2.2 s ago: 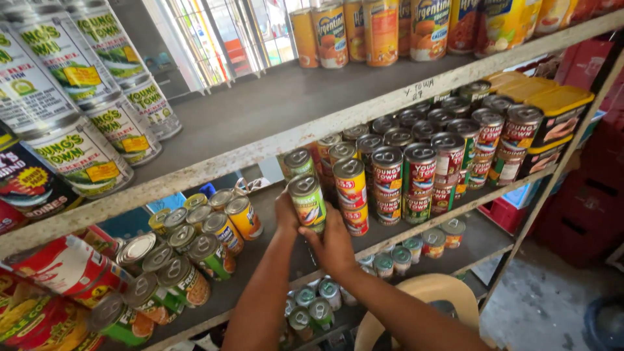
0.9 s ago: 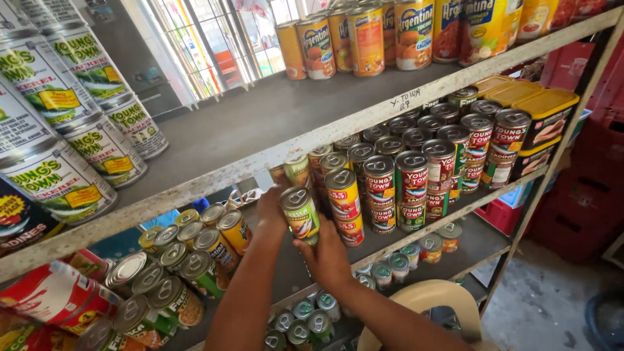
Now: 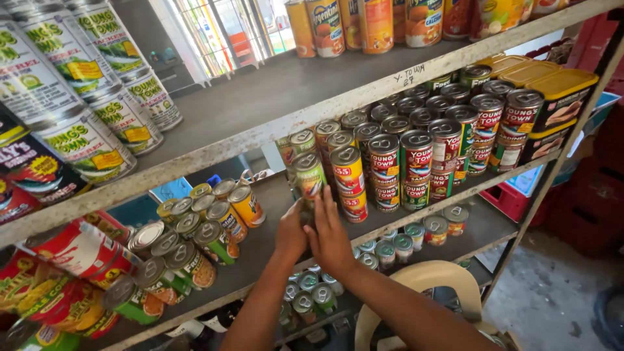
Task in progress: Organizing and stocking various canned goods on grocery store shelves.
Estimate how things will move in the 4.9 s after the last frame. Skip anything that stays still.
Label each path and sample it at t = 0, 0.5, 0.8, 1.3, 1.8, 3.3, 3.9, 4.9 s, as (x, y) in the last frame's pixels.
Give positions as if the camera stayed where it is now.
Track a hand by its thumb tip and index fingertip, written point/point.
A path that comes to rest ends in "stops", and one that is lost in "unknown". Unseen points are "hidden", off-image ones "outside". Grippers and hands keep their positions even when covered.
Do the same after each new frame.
green sardine can: (309, 175) (318, 167) (310, 171) stops
green sardine can: (314, 200) (326, 193) (323, 199) stops
white Young's Town mackerel can: hidden hidden outside outside outside (213, 40) (304, 192) (287, 189)
white Young's Town mackerel can: (27, 83) (27, 83) (27, 83) (27, 83) (20, 77) (225, 110) (317, 217) (294, 223)
white Young's Town mackerel can: (83, 149) (83, 149) (83, 149) (83, 149) (72, 140) (247, 191) (270, 236) (260, 230)
left hand: (310, 214)/(307, 198) (323, 203)/(316, 196) (320, 209)/(309, 192) (118, 196)/(70, 178) (54, 143)/outside (259, 176)/(135, 120) (279, 234)/(247, 217) (271, 240)/(245, 221)
right hand: (309, 225)/(321, 193) (312, 229)/(313, 202) (311, 233)/(313, 206) (238, 250)/(224, 232) outside (146, 46)/(162, 22) (298, 227)/(315, 195) (283, 225)/(298, 203)

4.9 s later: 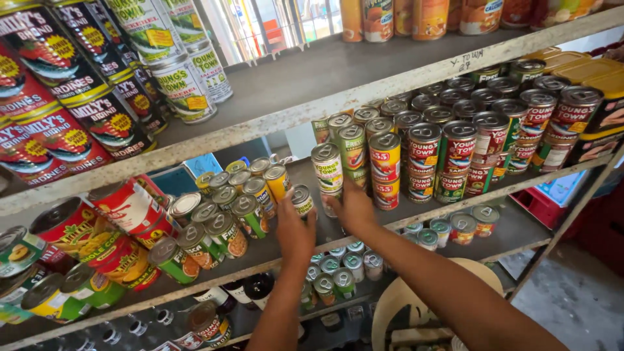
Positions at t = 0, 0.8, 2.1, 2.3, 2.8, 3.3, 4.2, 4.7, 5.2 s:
white Young's Town mackerel can: (327, 166) (305, 153) (280, 193) stops
white Young's Town mackerel can: (332, 198) (313, 176) (305, 218) stops
white Young's Town mackerel can: (301, 202) (305, 203) (338, 213) stops
white Young's Town mackerel can: outside outside outside outside outside outside (261, 83) (322, 147) (327, 178)
white Young's Town mackerel can: (144, 27) (144, 27) (137, 40) (135, 36) (135, 30) (164, 30) (262, 21) (300, 197) (286, 192)
white Young's Town mackerel can: (182, 90) (182, 90) hidden hidden hidden hidden (269, 90) (291, 188) (300, 227)
left hand: (313, 210)/(291, 191) (316, 215)/(291, 195) (164, 49)/outside (159, 42)/outside (165, 63)/(60, 18) (188, 62)/(115, 38) (304, 101)/(223, 44) (324, 220)/(282, 196) (309, 209)/(276, 198)
right hand: (324, 198)/(339, 179) (312, 187)/(322, 169) outside outside outside outside (286, 6)/(290, 8) (306, 187)/(318, 153) (318, 199)/(335, 169)

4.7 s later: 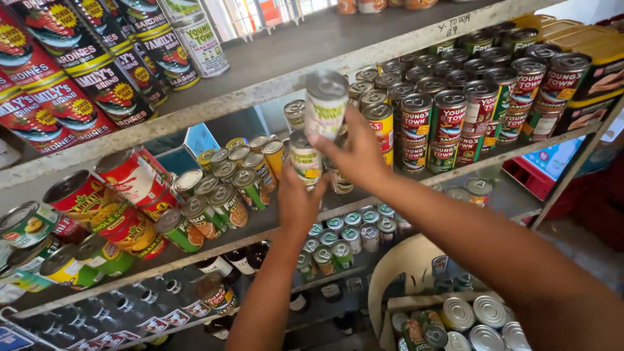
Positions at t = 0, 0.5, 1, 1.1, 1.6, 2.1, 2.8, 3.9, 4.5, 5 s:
white Young's Town mackerel can: (340, 179) (340, 179) (340, 179) (340, 179) (327, 173) (324, 165) (320, 164) (315, 165) stops
white Young's Town mackerel can: (326, 105) (332, 141) (333, 139) (332, 138) (320, 140) (317, 134) (314, 132) (305, 129) stops
white Young's Town mackerel can: (305, 159) (292, 157) (293, 153) (292, 152) (294, 149) (292, 145) (289, 142) (281, 138) stops
white Young's Town mackerel can: (299, 137) (307, 188) (307, 186) (309, 186) (308, 181) (306, 176) (301, 173) (295, 170) stops
white Young's Town mackerel can: (180, 8) (180, 8) (180, 8) (180, 8) (180, 8) (180, 8) (180, 8) (180, 8) outside outside
white Young's Town mackerel can: (203, 46) (203, 46) (203, 46) (203, 46) (203, 46) (203, 46) (203, 46) (203, 46) (166, 38) (180, 38)
left hand: (329, 176)/(290, 155) (314, 170)/(283, 161) (313, 167)/(281, 160) (314, 169)/(280, 162) (315, 166)/(288, 159) (309, 164)/(277, 147) (304, 162)/(288, 155) outside (174, 14)/outside (188, 19)/outside
right hand: (311, 140)/(322, 110) (323, 159)/(338, 131) (326, 162)/(337, 139) (329, 166)/(338, 144) (318, 169)/(330, 151) (319, 164)/(333, 139) (321, 174)/(337, 140) outside outside outside

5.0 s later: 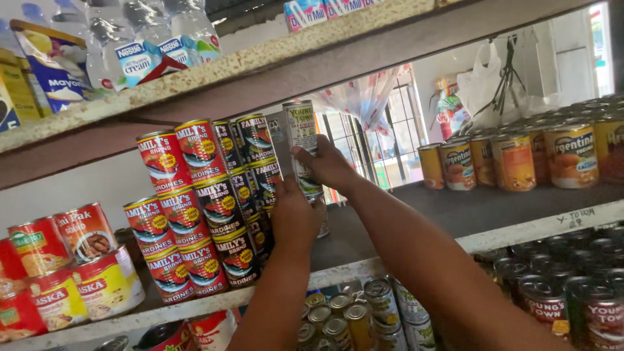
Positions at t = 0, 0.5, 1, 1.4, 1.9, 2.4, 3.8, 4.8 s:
white Young's Town mackerel can: (300, 127) (312, 131) (350, 170) (388, 210) (451, 275) (435, 310) (449, 306) (443, 319)
white Young's Town mackerel can: (308, 175) (317, 181) (360, 158) (408, 207) (425, 326) outside (454, 349) outside
white Young's Town mackerel can: (317, 216) (320, 219) (344, 199) (378, 243) (404, 350) outside (420, 342) outside
left hand: (318, 200)/(294, 184) (328, 210)/(295, 185) (356, 193)/(319, 166) (404, 260)/(374, 223) outside/(398, 327) outside/(370, 335) outside/(401, 334) (253, 253)/(226, 231)
right hand: (294, 149)/(304, 147) (303, 162)/(309, 150) (367, 141)/(373, 150) (450, 196)/(445, 195) (440, 340)/(441, 301) (427, 347)/(441, 322) outside/(448, 339) (332, 259)/(325, 242)

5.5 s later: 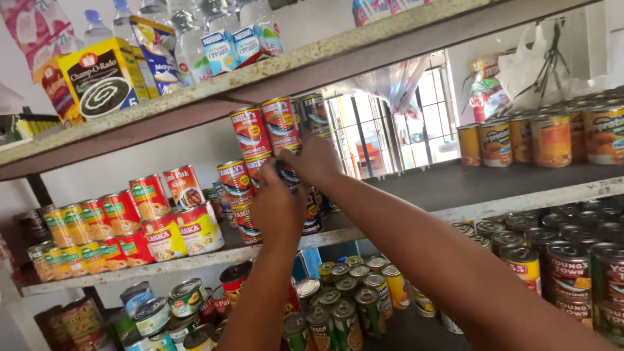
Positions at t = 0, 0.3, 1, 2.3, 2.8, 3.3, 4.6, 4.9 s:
red Family's sardine can: (281, 123) (283, 124) (356, 127) (427, 312) (432, 315) (431, 303) (409, 309) (409, 309)
black Family's sardine can: (289, 173) (290, 174) (351, 180) (404, 306) (405, 307) (403, 298) (383, 300) (383, 300)
left hand: (304, 181)/(273, 161) (306, 182)/(272, 160) (381, 181)/(336, 150) (411, 319)/(391, 283) (414, 320)/(398, 293) (417, 325)/(412, 315) (275, 161)/(223, 124) (266, 155)/(218, 119)
right hand: (274, 152)/(295, 141) (277, 154)/(296, 151) (353, 159)/(357, 145) (424, 337)/(438, 322) (434, 340)/(447, 314) (439, 336)/(447, 317) (262, 142)/(279, 124) (245, 145)/(269, 132)

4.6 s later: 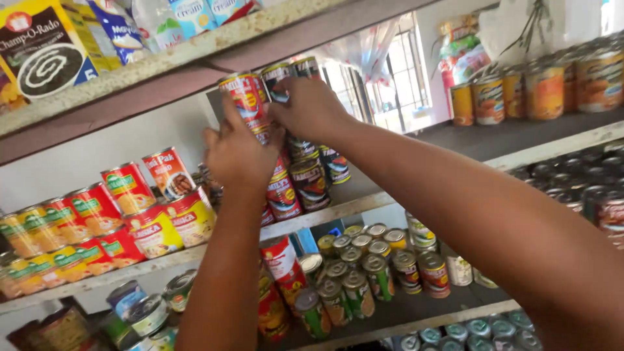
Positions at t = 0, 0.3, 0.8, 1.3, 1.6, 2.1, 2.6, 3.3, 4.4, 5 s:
red Family's sardine can: (244, 98) (249, 91) (291, 129) (392, 179) (455, 211) (422, 237) (417, 236) (419, 246) (419, 246) hidden
red Family's sardine can: (260, 137) (263, 139) (334, 156) (410, 176) (415, 226) (386, 232) (391, 236) (393, 242) (402, 247) hidden
left hand: (280, 131)/(219, 92) (270, 126)/(216, 85) (281, 147)/(253, 134) (439, 170)/(406, 161) (441, 230)/(393, 194) (397, 231)/(377, 215) (400, 234)/(388, 224) (407, 272)/(384, 250) (381, 265)/(378, 259) (242, 190)/(199, 174)
right hand: (267, 110)/(281, 89) (246, 116)/(269, 100) (290, 132)/(301, 121) (418, 170)/(423, 155) (443, 233)/(450, 203) (413, 255)/(428, 234) (413, 258)/(431, 234) (420, 284)/(425, 262) (408, 286)/(405, 277) (224, 160)/(225, 133)

